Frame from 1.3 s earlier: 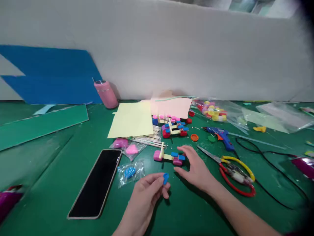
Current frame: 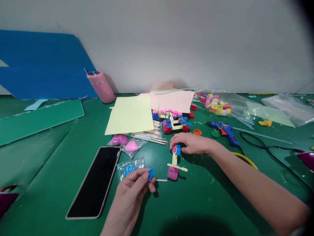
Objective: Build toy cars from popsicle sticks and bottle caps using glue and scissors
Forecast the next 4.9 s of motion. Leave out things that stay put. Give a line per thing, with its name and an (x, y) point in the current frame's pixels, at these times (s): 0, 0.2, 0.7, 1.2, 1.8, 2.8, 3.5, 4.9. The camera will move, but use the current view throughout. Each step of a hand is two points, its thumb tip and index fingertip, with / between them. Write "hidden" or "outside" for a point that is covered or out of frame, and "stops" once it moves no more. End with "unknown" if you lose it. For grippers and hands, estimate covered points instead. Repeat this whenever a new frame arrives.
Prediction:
small blue clay piece: (151, 174) (158, 177) (172, 183) (175, 185) (175, 182) (174, 173) (174, 171) (181, 200)
left hand: (150, 173)/(152, 171) (158, 175)/(159, 174) (174, 183)/(172, 181) (179, 190)/(177, 186) (177, 182)/(175, 181) (178, 173)/(174, 169) (177, 174)/(175, 167) (181, 196)/(183, 197)
right hand: (182, 150)/(170, 151) (186, 145)/(170, 141) (188, 175)/(185, 175) (180, 189)/(176, 186) (185, 181)/(183, 182) (181, 174)/(174, 164) (179, 171)/(173, 165) (184, 207)/(177, 186)

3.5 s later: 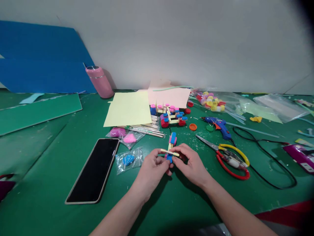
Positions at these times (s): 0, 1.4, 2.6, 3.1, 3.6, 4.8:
small blue clay piece: (170, 158) (176, 181) (168, 172) (159, 163) (155, 160) (157, 169)
blue hot glue gun: (219, 125) (219, 125) (219, 125) (219, 125) (218, 123) (224, 188)
left hand: (173, 160)/(171, 155) (176, 178)/(178, 179) (166, 168)/(171, 166) (161, 164)/(162, 158) (156, 158)/(158, 156) (159, 166)/(163, 163)
right hand: (174, 159)/(169, 153) (179, 188)/(172, 169) (210, 165)/(209, 156) (237, 151)/(237, 144) (222, 127)/(223, 125) (226, 212)/(222, 204)

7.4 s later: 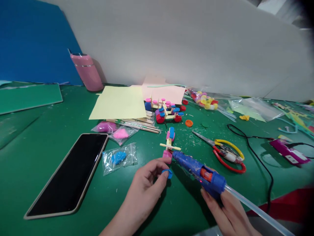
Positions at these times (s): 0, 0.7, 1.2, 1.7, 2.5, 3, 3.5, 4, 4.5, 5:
small blue clay piece: (168, 173) (167, 173) (167, 173) (168, 173) (167, 172) (162, 165) (166, 156) (165, 155) (162, 154) (161, 152)
left hand: (169, 171)/(171, 174) (169, 169)/(170, 173) (169, 170)/(171, 174) (169, 171)/(170, 173) (167, 169)/(169, 171) (162, 163)/(161, 160) (166, 155)/(165, 157) (165, 152)/(163, 155) (162, 151)/(160, 156) (161, 150)/(161, 155)

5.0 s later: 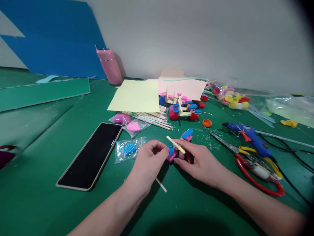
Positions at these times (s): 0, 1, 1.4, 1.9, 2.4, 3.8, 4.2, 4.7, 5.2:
left hand: (170, 149)/(170, 154) (172, 148)/(171, 152) (170, 150)/(170, 152) (170, 150)/(170, 153) (170, 149)/(170, 153) (166, 154)/(170, 150) stops
right hand: (177, 160)/(170, 142) (175, 160)/(169, 147) (175, 160)/(169, 147) (176, 154)/(169, 143) (176, 158)/(168, 144) (174, 155)/(167, 144) (175, 155)/(169, 143) (176, 157)/(172, 143) (176, 154)/(174, 143)

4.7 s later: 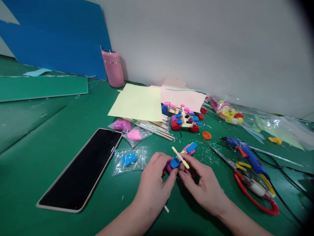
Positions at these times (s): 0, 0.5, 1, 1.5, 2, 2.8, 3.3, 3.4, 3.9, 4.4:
popsicle-stick toy vehicle with pink wheels: (181, 158) (181, 158) (181, 159) (185, 167) stops
right hand: (181, 172)/(177, 156) (182, 169)/(180, 157) (184, 174)/(177, 161) (185, 179)/(179, 165) stops

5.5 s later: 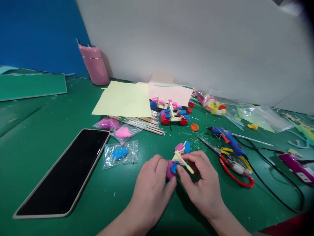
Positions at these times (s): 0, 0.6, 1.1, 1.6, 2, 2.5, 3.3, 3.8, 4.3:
small blue clay piece: (174, 167) (174, 168) (174, 168) (173, 165) (171, 162) (171, 163) (171, 163) stops
left hand: (170, 173)/(170, 176) (170, 173)/(169, 175) (170, 174)/(169, 175) (171, 172)/(172, 171) (169, 171)/(173, 157) (170, 171)/(177, 159) (169, 172)/(176, 160) (169, 173)/(178, 164) (169, 173)/(178, 166)
right hand: (180, 168)/(179, 160) (180, 165)/(177, 162) (181, 165)/(177, 163) (183, 171)/(179, 161) (178, 169)/(176, 161) (179, 164)/(176, 163) (184, 168)/(180, 167) (181, 173)/(174, 174) (181, 172)/(176, 174)

